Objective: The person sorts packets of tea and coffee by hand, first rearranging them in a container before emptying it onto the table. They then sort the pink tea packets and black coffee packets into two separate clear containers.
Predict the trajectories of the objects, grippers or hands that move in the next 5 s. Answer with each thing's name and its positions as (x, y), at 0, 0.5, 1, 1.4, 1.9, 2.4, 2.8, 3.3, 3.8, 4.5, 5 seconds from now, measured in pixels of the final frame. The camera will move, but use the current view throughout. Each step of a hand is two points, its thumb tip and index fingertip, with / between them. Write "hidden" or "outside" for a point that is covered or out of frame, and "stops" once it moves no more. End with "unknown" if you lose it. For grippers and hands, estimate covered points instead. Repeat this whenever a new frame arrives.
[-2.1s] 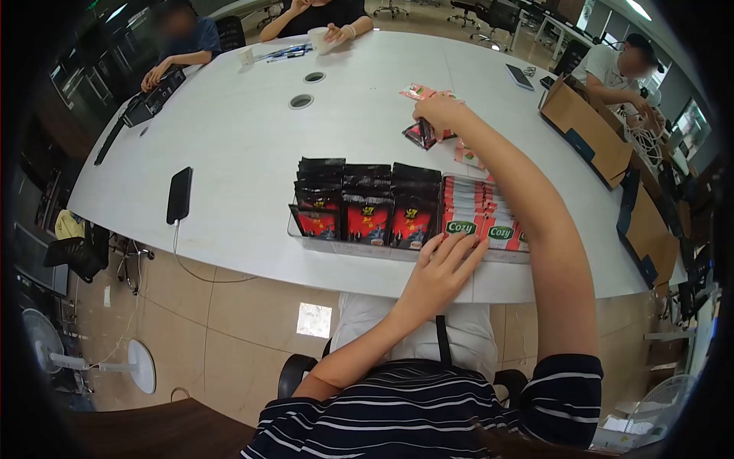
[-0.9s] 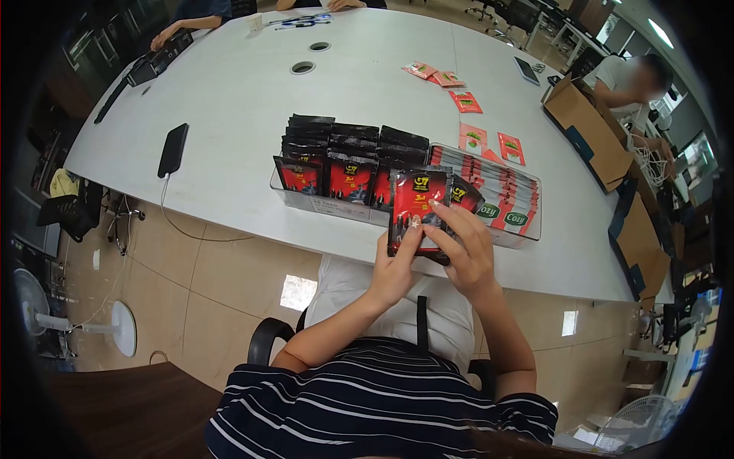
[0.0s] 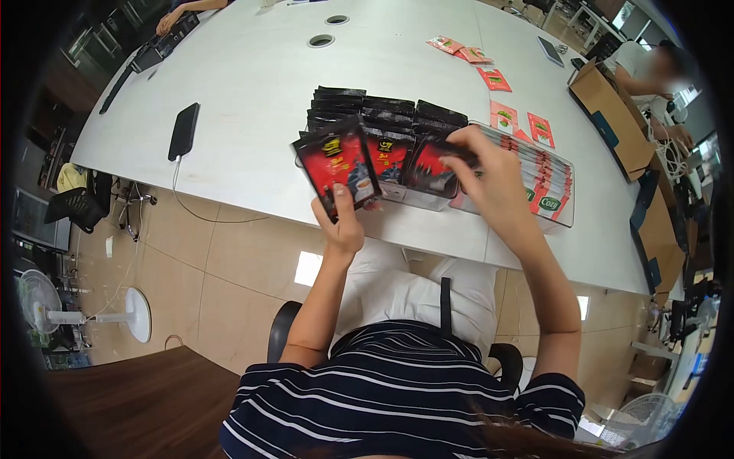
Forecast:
black coffee packet: (339, 168) (344, 167) (369, 166) (376, 164) (451, 137) (426, 167) (421, 168) (424, 169) (432, 171) stops
black coffee packet: (436, 168) (420, 168) (421, 164) (422, 174) (422, 174) hidden hidden hidden hidden hidden hidden
left hand: (336, 185)/(349, 177) (340, 181)/(363, 183) (353, 174)/(378, 188) (359, 175)/(379, 193) (391, 193)/(395, 180) (390, 190)/(394, 182) (388, 190)/(394, 183) (389, 188)/(396, 180) (403, 359)/(471, 278) (530, 441)/(618, 457) (585, 377)/(671, 365)
right hand: (446, 162)/(455, 144) (431, 181)/(410, 87) (429, 182)/(413, 92) (421, 159)/(408, 95) (451, 139)/(459, 117) (427, 173)/(408, 100) (424, 185)/(417, 91) (427, 181)/(419, 92) (574, 189)/(579, 168) (565, 209)/(582, 189) (563, 211)/(575, 190)

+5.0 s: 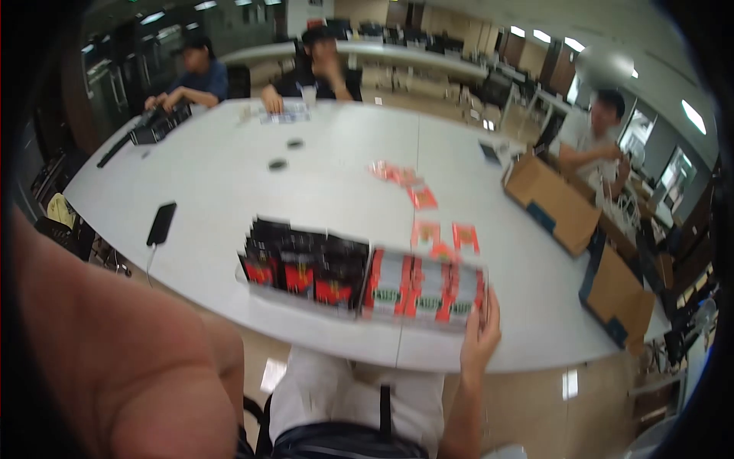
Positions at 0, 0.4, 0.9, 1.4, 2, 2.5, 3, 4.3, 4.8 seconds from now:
pale pink tea packet: (425, 234) (425, 234) (424, 228) (421, 218) hidden hidden hidden (391, 336) (433, 319)
pale pink tea packet: (405, 178) (405, 178) (405, 178) (405, 178) (399, 173) (377, 164) hidden (365, 305) (349, 289)
pale pink tea packet: (383, 171) (383, 171) (383, 171) (383, 171) (383, 171) (375, 171) (370, 164) (342, 320) (329, 301)
left hand: (317, 419)/(334, 416) (298, 412)/(303, 407) (234, 428)/(203, 425) (371, 330)/(380, 314) (369, 329)/(374, 312) (369, 330)/(375, 315) (366, 328)/(371, 312) (335, 325)/(339, 322) (329, 305)/(316, 281)
right hand: (475, 310)/(489, 288) (488, 296)/(497, 276) (421, 247)/(421, 236) (419, 228)/(421, 223) (399, 174)/(402, 176) (382, 164)/(383, 161) (380, 167)/(378, 165) (402, 328)/(404, 318) (434, 327)/(450, 312)

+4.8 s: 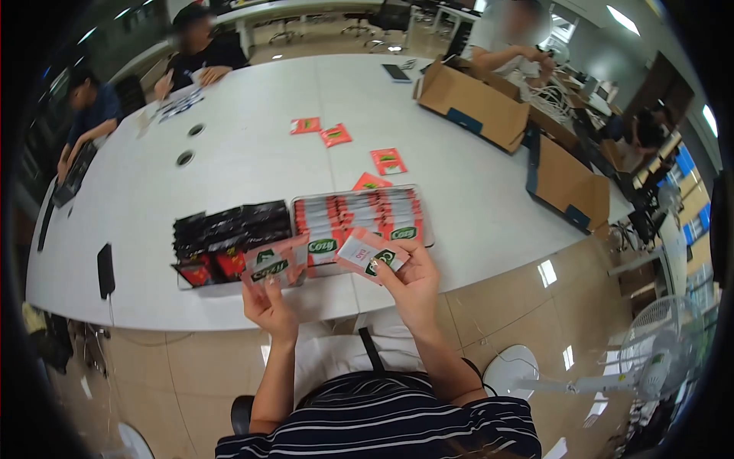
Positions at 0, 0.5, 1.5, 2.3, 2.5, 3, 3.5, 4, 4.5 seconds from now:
pale pink tea packet: (372, 256) (321, 246) hidden (321, 250) stops
pale pink tea packet: (281, 255) (279, 253) (307, 233) (363, 239) stops
pale pink tea packet: (268, 273) (264, 269) (280, 269) (277, 271) (275, 273) (315, 273) (403, 236) stops
left hand: (267, 278)/(247, 259) (262, 278)/(251, 260) (276, 277)/(267, 263) (280, 276)/(260, 267) (280, 279)/(255, 266) (315, 284)/(303, 269) (316, 275)/(316, 260) stops
right hand: (376, 264)/(387, 243) (333, 258)/(322, 245) (331, 232)/(325, 218) (370, 238)/(381, 227) (368, 243)/(376, 226) (325, 272)/(319, 257) (419, 236)/(412, 218) (402, 233)/(365, 180) (389, 184)/(379, 153)

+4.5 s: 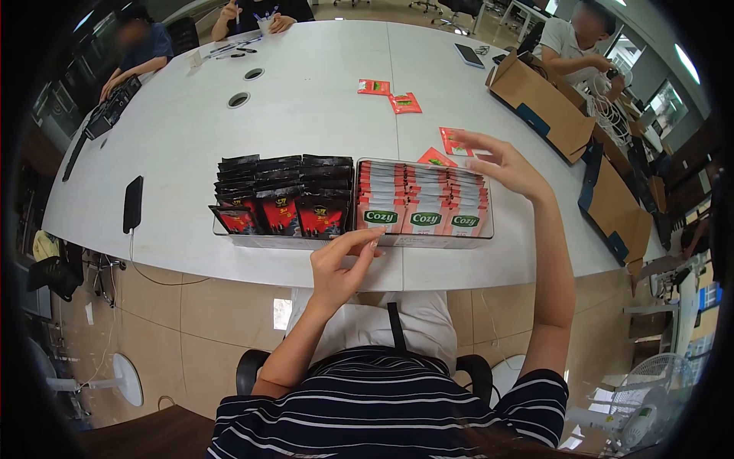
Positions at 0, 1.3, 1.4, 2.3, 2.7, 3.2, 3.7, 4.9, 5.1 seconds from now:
red-pink tea packet: (455, 141) (412, 95) (400, 100) (479, 89) (437, 224) (432, 231) (401, 210) (379, 216) (381, 218)
red-pink tea packet: (436, 158) hidden hidden (474, 105) (416, 244) (394, 263) (349, 248) (356, 257) (358, 261)
red-pink tea packet: (404, 103) (404, 103) (401, 105) (463, 99) (390, 223) (364, 233) (307, 228) (319, 236) (326, 234)
left hand: (371, 243)/(377, 230) (378, 263)/(385, 251) (377, 262)/(384, 249) (384, 262)/(389, 250) (398, 247)/(401, 223) (363, 250)/(368, 241) (310, 239)/(313, 227) (321, 245)/(322, 233) (327, 244)/(330, 235)
right hand: (466, 166)/(458, 132) (422, 100)/(417, 87) (406, 104)/(401, 90) (484, 106)/(470, 101) (419, 245)/(412, 234) (425, 238)/(435, 226) (401, 212)/(401, 195) (369, 231)/(359, 154) (367, 217)/(362, 154)

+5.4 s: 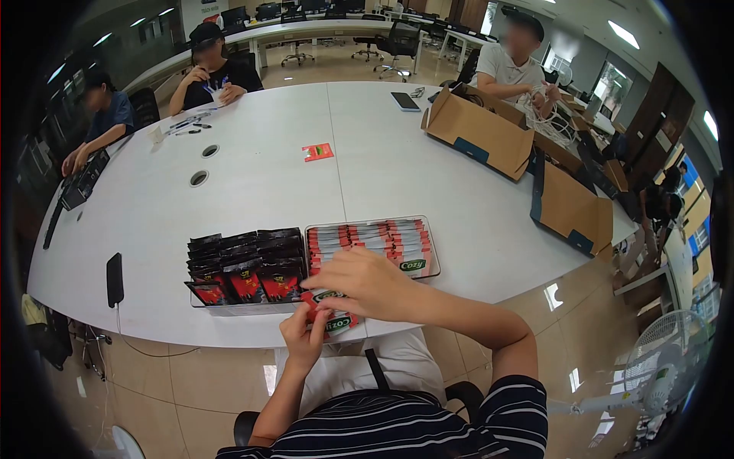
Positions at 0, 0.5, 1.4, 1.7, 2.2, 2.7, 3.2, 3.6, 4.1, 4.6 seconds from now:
red-pink tea packet: (337, 324) (326, 298) (325, 296) (326, 296) (322, 295) (336, 280) (406, 265) (408, 265) (409, 261) (415, 264)
red-pink tea packet: (321, 302) (382, 238) (369, 271) (368, 271) (369, 272) (369, 272) (369, 272) (369, 272) hidden hidden
left hand: (324, 309)/(319, 305) (328, 308)/(303, 283) (327, 305)/(301, 281) (327, 308)/(302, 283) (325, 307)/(298, 282) (325, 309)/(298, 286) (326, 305)/(314, 289) (343, 277)/(354, 243) (369, 279)/(380, 210) (371, 252)/(377, 194)
right hand: (323, 306)/(308, 281) (389, 230)/(388, 220) (371, 280)/(339, 219) (371, 277)/(337, 216) (356, 271)/(337, 215) (355, 272)/(355, 262) (411, 271)/(397, 246) (408, 272)/(383, 212) (409, 270)/(387, 213) (423, 256)/(422, 205)

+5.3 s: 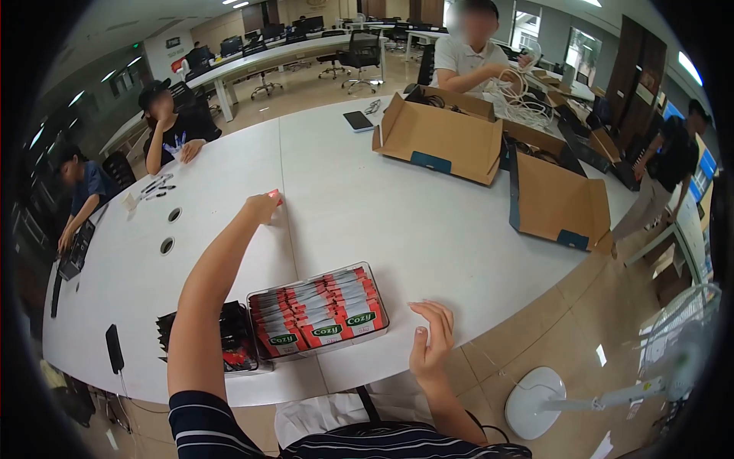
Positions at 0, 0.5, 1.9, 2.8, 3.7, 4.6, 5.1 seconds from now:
clear container of pink tea packets: (318, 312) (318, 312) (318, 312) (314, 318) (342, 296) (348, 294) (319, 296)
red-pink tea packet: (274, 199) (275, 203) (351, 324) (358, 328) hidden hidden hidden
right hand: (419, 324)/(415, 307) (419, 323)/(412, 312) (359, 324)/(332, 297) (370, 346)/(345, 251) (349, 360)/(421, 288) (362, 350)/(421, 310) (345, 347)/(352, 326)

